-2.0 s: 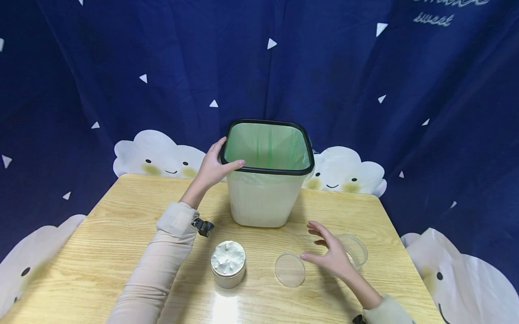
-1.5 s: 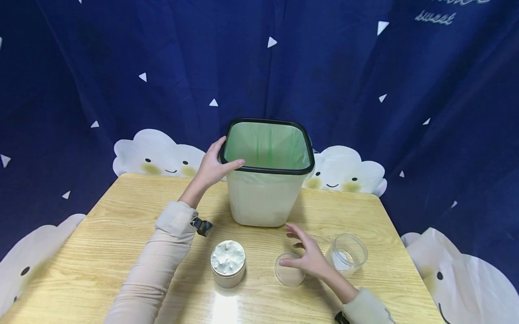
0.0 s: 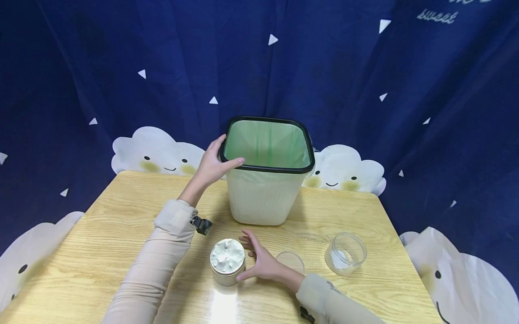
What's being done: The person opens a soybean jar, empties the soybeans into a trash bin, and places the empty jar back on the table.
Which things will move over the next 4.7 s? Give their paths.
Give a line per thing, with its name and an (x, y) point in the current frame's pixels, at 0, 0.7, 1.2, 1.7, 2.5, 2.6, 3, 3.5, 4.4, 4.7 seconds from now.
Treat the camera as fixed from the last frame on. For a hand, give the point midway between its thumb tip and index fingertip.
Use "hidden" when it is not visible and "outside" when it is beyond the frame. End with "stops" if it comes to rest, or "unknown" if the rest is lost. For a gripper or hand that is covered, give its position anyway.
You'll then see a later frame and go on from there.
clear plastic jar: (228, 271) (228, 270) (230, 267) (239, 256) (260, 241) (262, 241) (269, 238) (270, 239) stops
silver metal jar lid: (227, 256) (227, 255) (229, 253) (237, 240) (255, 228) (257, 227) (262, 228) (261, 235) (257, 240) (256, 240)
soybeans: hidden hidden hidden hidden (264, 244) (267, 242) (276, 241) (278, 241) (276, 245) (275, 245)
left hand: (236, 147) (236, 146) (236, 146) (229, 148) (221, 176) (224, 184) (244, 211) (265, 234) (264, 241) (264, 241)
right hand: (242, 252) (231, 261) (232, 259) (239, 246) (258, 232) (261, 232) (266, 233) (268, 239) (264, 243) (263, 243)

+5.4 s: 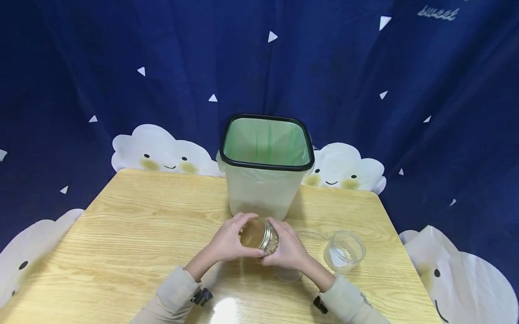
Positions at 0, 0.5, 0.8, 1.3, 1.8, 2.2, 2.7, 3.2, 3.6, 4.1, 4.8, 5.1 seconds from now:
left hand: (263, 234) (261, 245) (260, 246) (258, 246) (259, 238) stops

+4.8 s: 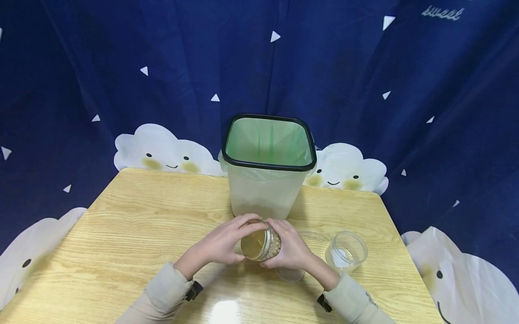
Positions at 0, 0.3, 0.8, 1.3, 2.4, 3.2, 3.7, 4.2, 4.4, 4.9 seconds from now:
clear plastic jar: (268, 244) (269, 244) (268, 245) (268, 246) (270, 240) (275, 242) (279, 240) (281, 238) stops
silver metal jar lid: (255, 242) (254, 240) (254, 244) (253, 242) (235, 229) (200, 237) (195, 244) (196, 250) stops
soybeans: (276, 246) (275, 246) (275, 247) (274, 247) (264, 239) (270, 240) (275, 238) (278, 236) stops
left hand: (259, 242) (261, 241) (262, 244) (261, 242) (242, 228) (205, 236) (201, 243) (201, 246) (201, 240) (209, 210)
right hand: (264, 242) (264, 243) (264, 244) (263, 244) (271, 241) (276, 242) (280, 240) (282, 237) stops

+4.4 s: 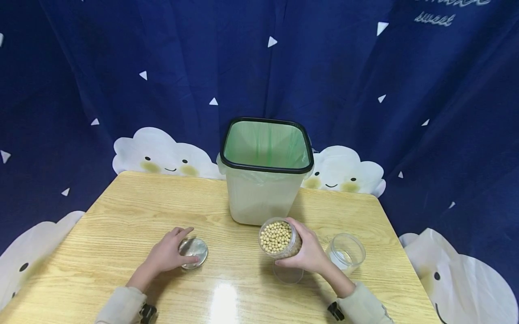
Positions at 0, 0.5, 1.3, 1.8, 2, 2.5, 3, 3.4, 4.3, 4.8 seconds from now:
clear plastic jar: (280, 239) (280, 237) (281, 236) (282, 234) (284, 233) (292, 222) (304, 205) (318, 180) (322, 131) (313, 118)
soybeans: (277, 238) (277, 236) (278, 234) (279, 231) (280, 230) (288, 218) (299, 199) (314, 173) (319, 132) (307, 124)
left hand: (199, 243) (208, 213) (223, 157) (231, 149) stops
right hand: (281, 239) (282, 237) (283, 236) (283, 235) (285, 233) (291, 222) (302, 203) (317, 178) (322, 127) (316, 120)

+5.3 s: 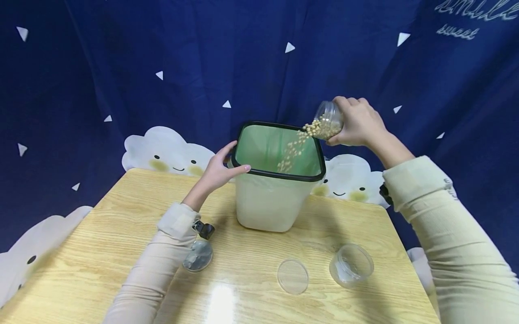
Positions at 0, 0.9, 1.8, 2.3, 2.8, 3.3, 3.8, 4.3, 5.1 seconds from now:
clear plastic jar: (330, 121) (331, 116) (326, 123) (314, 130) (311, 131) (318, 126) (319, 126) (328, 132) (335, 158)
soybeans: (321, 130) (320, 126) (299, 148) (293, 156) hidden hidden hidden hidden hidden
right hand: (333, 123) (333, 117) (328, 123) (317, 129) (314, 128) (320, 124) (323, 126) (331, 134) (336, 157)

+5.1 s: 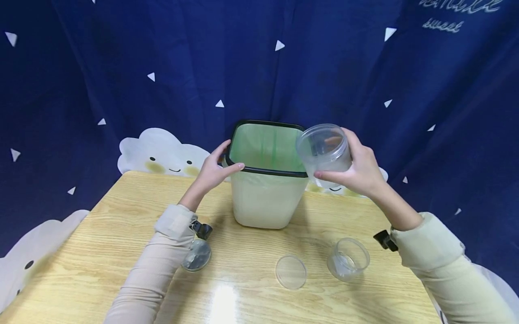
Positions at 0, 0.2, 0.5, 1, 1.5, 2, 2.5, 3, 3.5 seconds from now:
clear plastic jar: (324, 153) (325, 160) (323, 171) (309, 196) (290, 218) (274, 228) (258, 239) (246, 249) hidden
right hand: (326, 152) (326, 157) (323, 168) (310, 193) (291, 216) (277, 227) (262, 236) (249, 244) unknown

